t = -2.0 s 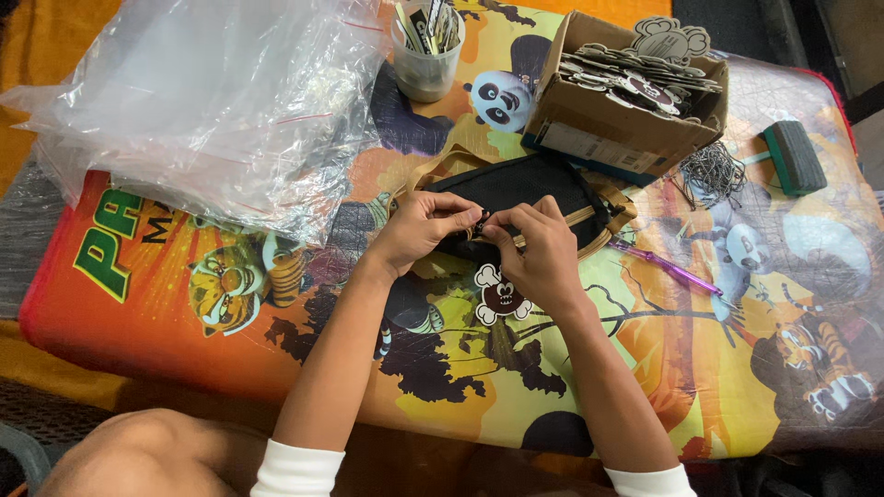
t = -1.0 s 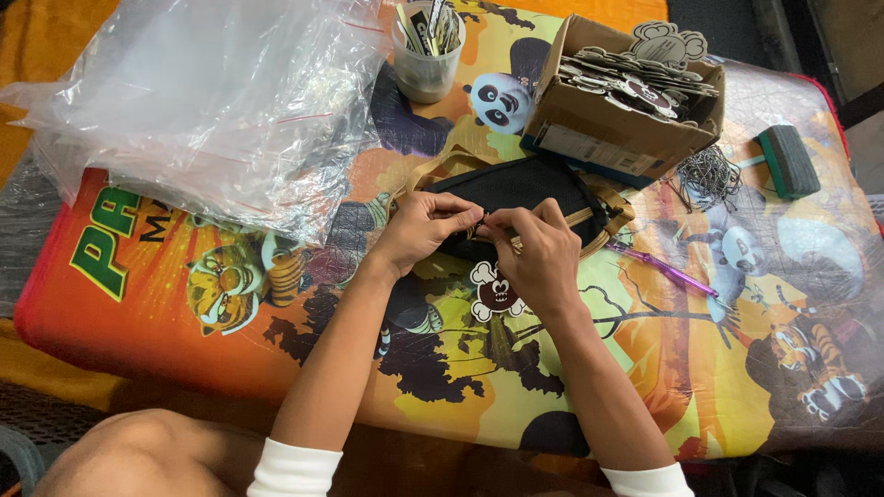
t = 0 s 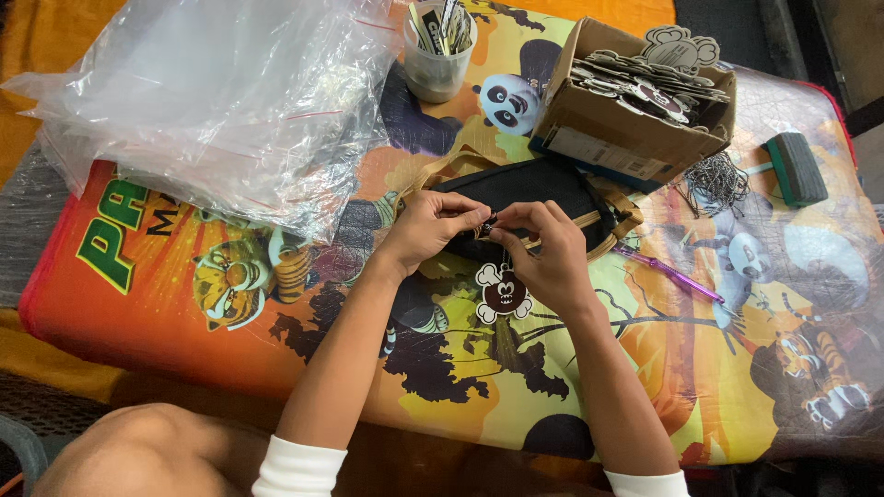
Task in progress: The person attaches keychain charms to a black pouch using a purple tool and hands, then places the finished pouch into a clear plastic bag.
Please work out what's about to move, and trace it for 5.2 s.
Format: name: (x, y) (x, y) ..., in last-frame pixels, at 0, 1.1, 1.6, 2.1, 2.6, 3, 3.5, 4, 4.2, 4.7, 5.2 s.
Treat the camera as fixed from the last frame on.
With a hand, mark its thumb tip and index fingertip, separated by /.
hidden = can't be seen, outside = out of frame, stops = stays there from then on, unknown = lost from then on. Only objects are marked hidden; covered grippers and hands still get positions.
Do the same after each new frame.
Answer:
left hand: (491, 209)/(493, 208) (490, 210)/(494, 209) (487, 209)/(492, 208) (486, 208)/(491, 206) (488, 216)/(485, 209) (483, 229)/(489, 218) (485, 222)/(491, 215) (492, 215)/(496, 213) (494, 208)/(498, 206) (502, 209)/(501, 194) (500, 228)/(497, 217)
right hand: (491, 232)/(500, 219) (496, 228)/(505, 220) (494, 225)/(513, 212) (494, 227)/(517, 212) (489, 231)/(504, 221) (493, 225)/(503, 214) (488, 227)/(497, 212) (490, 226)/(496, 216) (491, 226)/(496, 213) (499, 221)/(495, 211) (505, 215)/(503, 206)

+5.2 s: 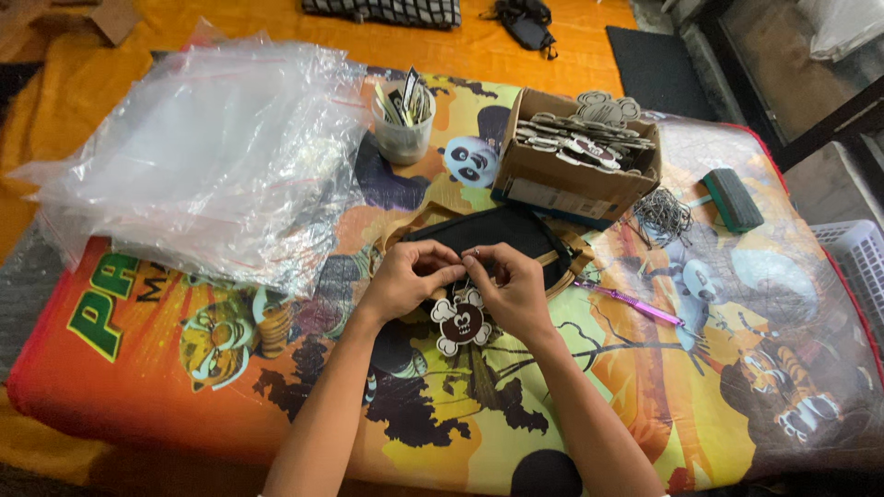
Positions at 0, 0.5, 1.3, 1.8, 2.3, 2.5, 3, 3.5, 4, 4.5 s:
left hand: (465, 271)/(463, 262) (458, 265)/(461, 260) (461, 269)/(466, 264) (462, 262)/(467, 264) (465, 264)/(465, 263) (459, 258)/(464, 261) (456, 253)/(463, 265) (466, 269)/(470, 257) (463, 266)/(463, 263) (453, 254)/(458, 262)
right hand: (469, 260)/(466, 251) (471, 258)/(466, 254) (465, 262)/(462, 256) (464, 267)/(465, 262) (464, 272)/(468, 266) (462, 271)/(464, 265) (462, 274)/(464, 269) (469, 269)/(471, 263) (469, 269)/(469, 270) (460, 272)/(462, 267)

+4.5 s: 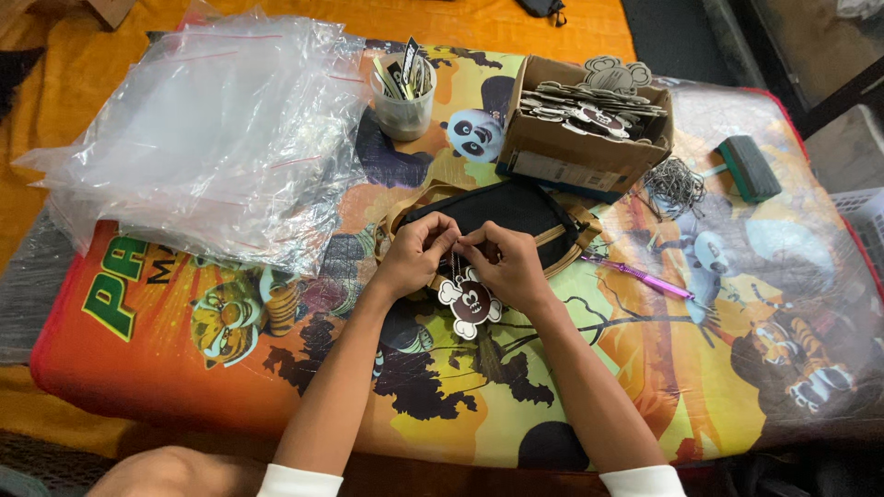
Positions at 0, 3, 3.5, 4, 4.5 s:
right hand: (464, 248)/(466, 243) (431, 253)/(433, 220) (430, 249)/(427, 216) (441, 251)/(443, 220) (447, 248)/(444, 216)

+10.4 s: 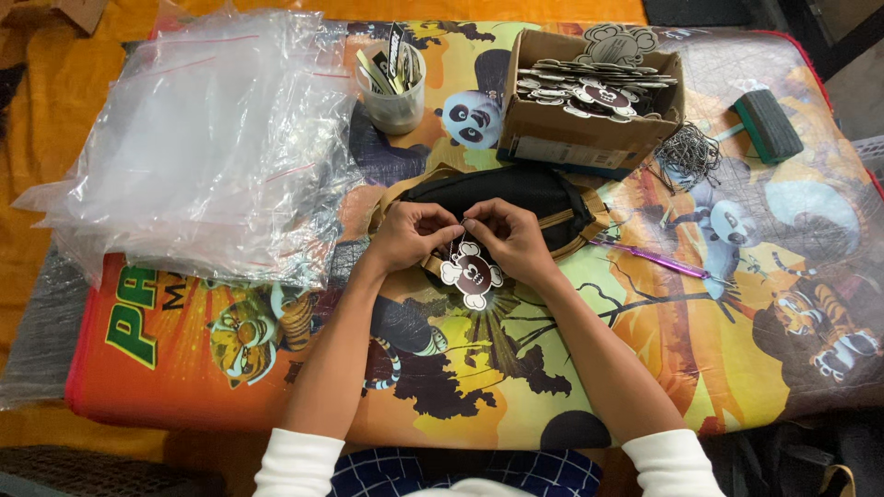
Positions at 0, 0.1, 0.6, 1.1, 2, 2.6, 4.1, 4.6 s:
left hand: (461, 229)/(460, 227) (460, 230)/(460, 225) (457, 224)/(462, 223) (457, 223)/(463, 222) (457, 218)/(460, 227) (458, 223)/(463, 232) (461, 270)/(460, 240) (450, 255)/(455, 250)
right hand: (469, 224)/(468, 217) (467, 224)/(468, 203) (464, 227)/(465, 197) (464, 232)/(465, 223) (456, 234)/(456, 238) (460, 246)/(466, 241) (466, 231)/(465, 203) (460, 247)/(470, 247)

